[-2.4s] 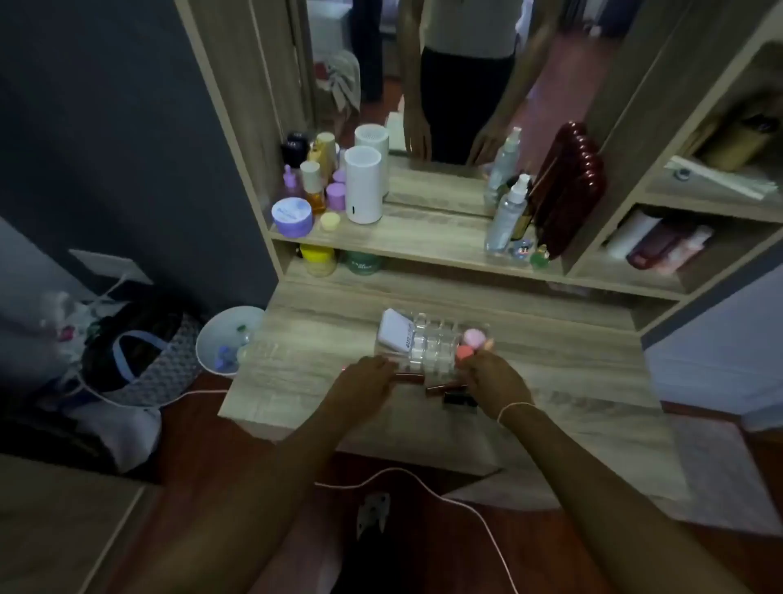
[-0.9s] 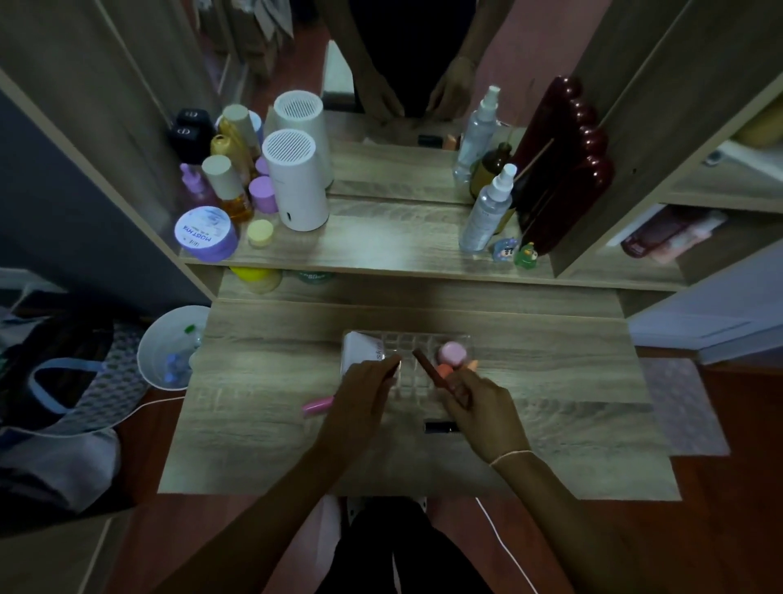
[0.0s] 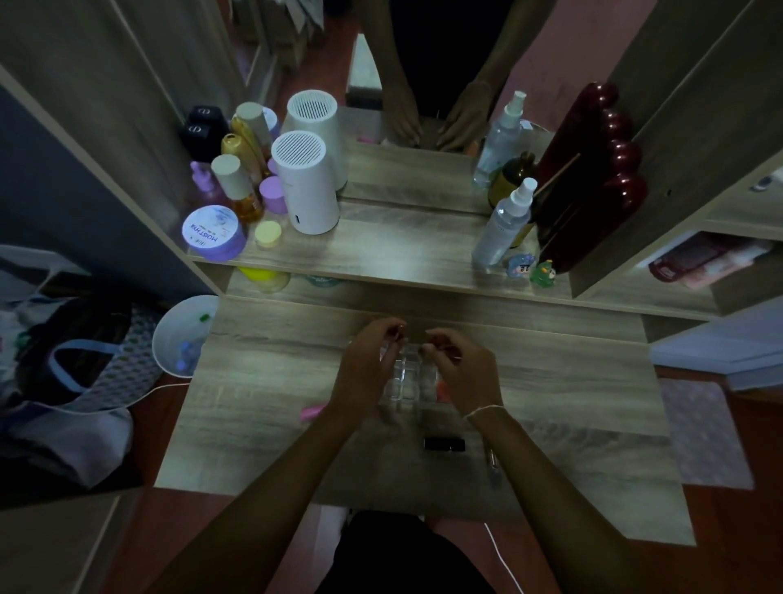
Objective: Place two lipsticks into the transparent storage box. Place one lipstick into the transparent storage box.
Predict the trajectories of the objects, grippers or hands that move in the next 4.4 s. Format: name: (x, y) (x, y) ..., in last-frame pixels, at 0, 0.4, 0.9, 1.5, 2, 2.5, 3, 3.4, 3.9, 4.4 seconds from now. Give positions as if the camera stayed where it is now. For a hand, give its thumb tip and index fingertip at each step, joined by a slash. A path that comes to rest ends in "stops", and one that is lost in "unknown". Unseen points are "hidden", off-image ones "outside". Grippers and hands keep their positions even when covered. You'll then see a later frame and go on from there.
black lipstick: (445, 445) (445, 445) (445, 445) (445, 445) (445, 445) (445, 445) (445, 445) (457, 447) (440, 439) (404, 389)
gold lipstick tube with silver tip: (492, 456) (492, 456) (492, 456) (492, 456) (492, 456) (492, 456) (492, 456) (492, 456) (509, 446) (528, 397)
left hand: (396, 341)/(402, 324) (399, 343)/(402, 324) (392, 355)/(396, 337) (397, 354)/(399, 333) (395, 358)/(393, 337) (362, 372)/(352, 347) (409, 447)/(418, 428) (459, 456)/(466, 427) (443, 442)/(447, 430) (412, 398)/(416, 383)
right hand: (429, 348)/(429, 334) (417, 352)/(413, 338) (419, 357)/(414, 344) (419, 359)/(414, 344) (419, 360)/(419, 343) (441, 384)/(445, 352) (506, 446)/(508, 425) (500, 452)/(514, 427) (485, 455)/(505, 405) (499, 400)/(510, 358)

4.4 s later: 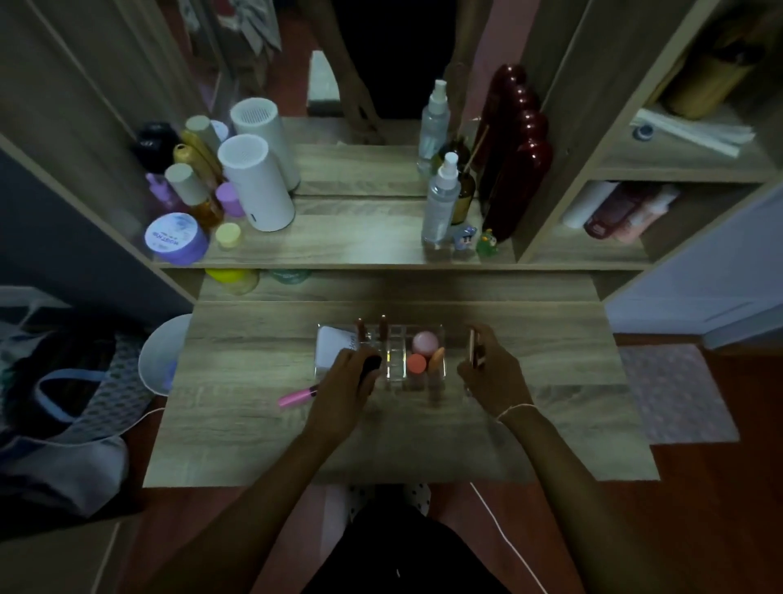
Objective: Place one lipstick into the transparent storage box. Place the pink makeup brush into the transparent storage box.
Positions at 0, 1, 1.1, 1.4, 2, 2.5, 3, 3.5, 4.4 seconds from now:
black lipstick: (371, 364) (356, 346) (357, 345) (359, 353) stops
gold lipstick tube with silver tip: (473, 349) (408, 315) (408, 316) (400, 320) (399, 324) stops
pink makeup brush: (298, 397) (298, 397) (298, 397) (298, 397) (298, 397) (298, 397) (298, 397) (298, 397) (280, 405)
left hand: (377, 370)/(380, 356) (359, 348)/(357, 340) (361, 346)/(358, 336) (356, 350)/(361, 344) (356, 361)/(353, 351) (365, 384)/(360, 354) (359, 381)/(356, 350) (267, 402)/(257, 371) (252, 427)/(231, 399)
right hand: (458, 363)/(464, 323) (408, 318)/(403, 317) (407, 318)/(405, 319) (398, 328)/(411, 330) (399, 330)/(398, 324) (400, 333)/(399, 328) (404, 334)/(401, 311) (326, 418)/(321, 401) (272, 409)/(281, 402)

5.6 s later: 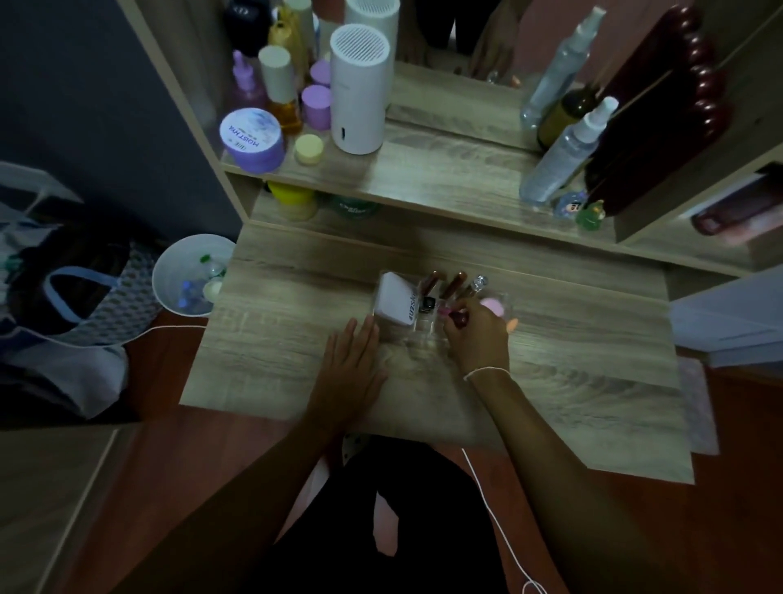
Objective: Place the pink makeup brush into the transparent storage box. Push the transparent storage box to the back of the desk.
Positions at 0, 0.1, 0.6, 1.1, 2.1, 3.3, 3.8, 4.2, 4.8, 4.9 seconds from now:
transparent storage box: (437, 315) (437, 315) (437, 315) (437, 315) (437, 315) (501, 313) (564, 315) (573, 305) stops
pink makeup brush: (455, 315) (457, 314) (455, 305) (589, 301) stops
left hand: (385, 371)/(372, 330) (386, 370)/(373, 330) (379, 370)/(369, 331) (385, 360)/(367, 316) (389, 360)/(371, 322) (453, 361)/(435, 317) (510, 358)/(500, 318) (522, 345)/(513, 308) (518, 351)/(504, 314) (514, 357)/(503, 321)
right hand: (446, 318)/(450, 315) (447, 318)/(450, 313) (447, 314)/(449, 306) (449, 340)/(449, 328) (473, 383)/(508, 345) (535, 377)/(566, 345) (602, 371)/(629, 345) (610, 359)/(636, 331) (606, 368)/(641, 343) (601, 379)/(623, 358)

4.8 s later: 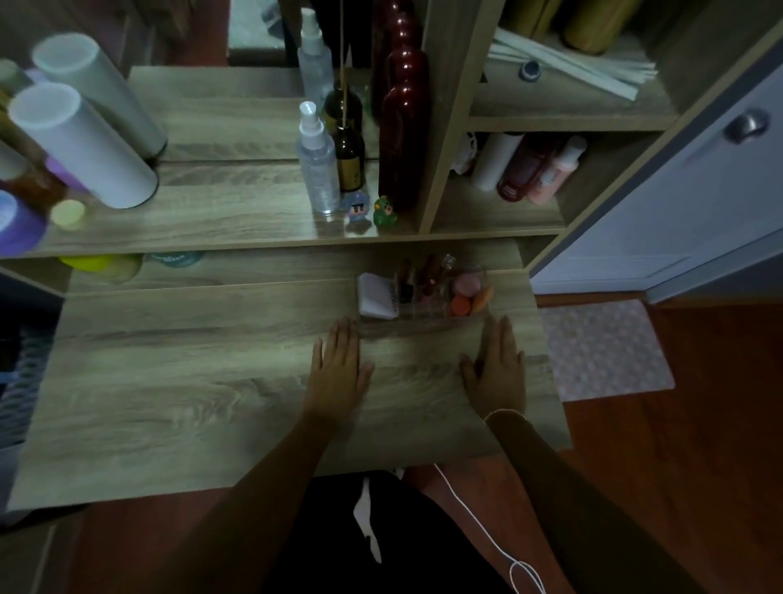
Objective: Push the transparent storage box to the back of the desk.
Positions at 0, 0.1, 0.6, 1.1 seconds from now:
left hand: (371, 359)/(352, 324) (368, 366)/(354, 332) (344, 396)/(346, 359) (331, 406)/(335, 369)
right hand: (463, 354)/(492, 319) (461, 365)/(481, 338) (435, 406)/(460, 387) (410, 448)/(440, 428)

